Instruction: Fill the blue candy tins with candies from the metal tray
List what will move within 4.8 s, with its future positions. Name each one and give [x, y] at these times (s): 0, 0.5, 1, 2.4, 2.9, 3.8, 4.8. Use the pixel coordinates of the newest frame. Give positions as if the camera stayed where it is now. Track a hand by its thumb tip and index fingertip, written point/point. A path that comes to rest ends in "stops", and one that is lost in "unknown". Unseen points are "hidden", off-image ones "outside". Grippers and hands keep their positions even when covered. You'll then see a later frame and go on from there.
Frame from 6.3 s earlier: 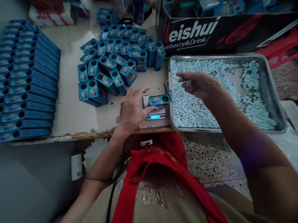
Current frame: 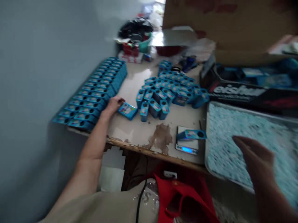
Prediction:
blue candy tin: [192, 136] [192, 136] [192, 136] [192, 136] [192, 136] [212, 127] [241, 134]
right hand: [232, 140]/[228, 140] [218, 151]/[222, 143] [223, 148]/[226, 147] [230, 130]/[234, 133] [206, 126]/[209, 124] [216, 142]/[216, 143] outside/[297, 134]

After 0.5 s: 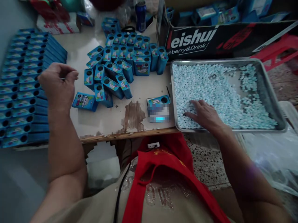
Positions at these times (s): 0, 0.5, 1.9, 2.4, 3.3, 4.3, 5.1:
blue candy tin: [159, 104] [159, 104] [159, 104] [159, 104] [172, 94] [198, 91] [159, 102]
handful of pale blue candies: hidden hidden hidden hidden hidden [228, 86] [204, 102]
left hand: [80, 70]/[76, 72] [145, 69]/[138, 74] [126, 105]/[124, 102] [136, 105]/[136, 101] [173, 102]/[172, 90] [195, 99]/[199, 87] [164, 108]/[157, 94]
right hand: [186, 113]/[188, 105] [188, 109]/[191, 107] [187, 92]/[191, 93] [164, 95]/[166, 92] [182, 106]/[182, 108] [259, 56]/[236, 77] [201, 94]/[203, 93]

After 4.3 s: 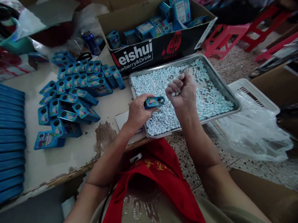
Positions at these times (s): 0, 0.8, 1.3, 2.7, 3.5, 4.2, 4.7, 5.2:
blue candy tin: [154, 102] [124, 122] stops
handful of pale blue candies: [176, 92] [165, 108] [147, 105] hidden [133, 109] hidden hidden hidden
left hand: [156, 109]/[154, 98] [130, 126]/[120, 115] [98, 131]/[91, 125] [107, 138]/[99, 125] [111, 137]/[104, 125] [109, 138]/[103, 128] [109, 138]/[104, 129] [116, 137]/[110, 126]
right hand: [184, 65]/[179, 82] [159, 103]/[163, 100] [141, 114]/[141, 110] [133, 113]/[135, 110] [125, 121]/[128, 119] [120, 125]/[123, 122] [141, 113]/[141, 111] [155, 123]/[154, 119]

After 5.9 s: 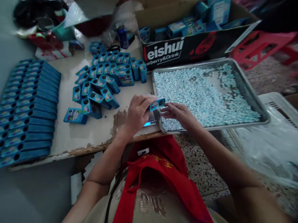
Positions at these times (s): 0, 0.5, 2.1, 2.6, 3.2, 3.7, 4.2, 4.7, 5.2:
blue candy tin: [157, 105] [157, 95] [40, 52] [46, 58] [52, 65] stops
blue candy tin: [75, 116] [75, 116] [75, 116] [75, 116] [77, 120] [118, 123] [145, 106] stops
left hand: [149, 106]/[155, 100] [155, 98]/[156, 91] [39, 49]/[36, 47] unknown
right hand: [165, 104]/[163, 106] [167, 100]/[166, 97] unknown

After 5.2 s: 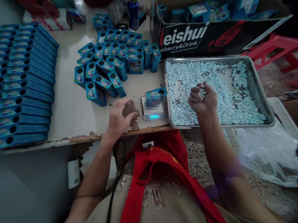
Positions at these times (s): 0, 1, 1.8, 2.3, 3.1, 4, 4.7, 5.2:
blue candy tin: [156, 96] [182, 87] [177, 88] [150, 100] [154, 100] [151, 101] [171, 92] [154, 97]
handful of pale blue candies: [202, 94] [219, 68] hidden hidden hidden hidden hidden hidden
left hand: [135, 112]/[133, 100] [180, 95]/[180, 82] [176, 96]/[173, 85] [154, 105]/[146, 95] [156, 93]/[154, 90] [138, 105]/[129, 94] [162, 95]/[171, 89] [158, 101]/[149, 94]
right hand: [199, 79]/[201, 88] [243, 31]/[219, 54] [225, 66]/[221, 74] [175, 100]/[181, 100] [184, 94]/[187, 97] [164, 83]/[174, 88] [186, 81]/[180, 87] [185, 93]/[186, 89]

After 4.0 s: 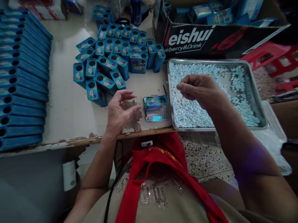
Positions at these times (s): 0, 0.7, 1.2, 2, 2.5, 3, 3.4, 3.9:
blue candy tin: [156, 103] [176, 94] [159, 99] [156, 102] [157, 103] [156, 102] [171, 93] [168, 93]
left hand: [142, 106]/[133, 95] [166, 97]/[175, 91] [163, 103]/[153, 96] [157, 109]/[152, 97] [147, 108]/[139, 93] [157, 109]/[152, 96] [164, 103]/[176, 99] [162, 99]/[174, 94]
right hand: [172, 86]/[181, 91] [191, 84]/[184, 89] [188, 96]/[189, 91] [175, 101]/[173, 98] [179, 103]/[181, 103] unknown

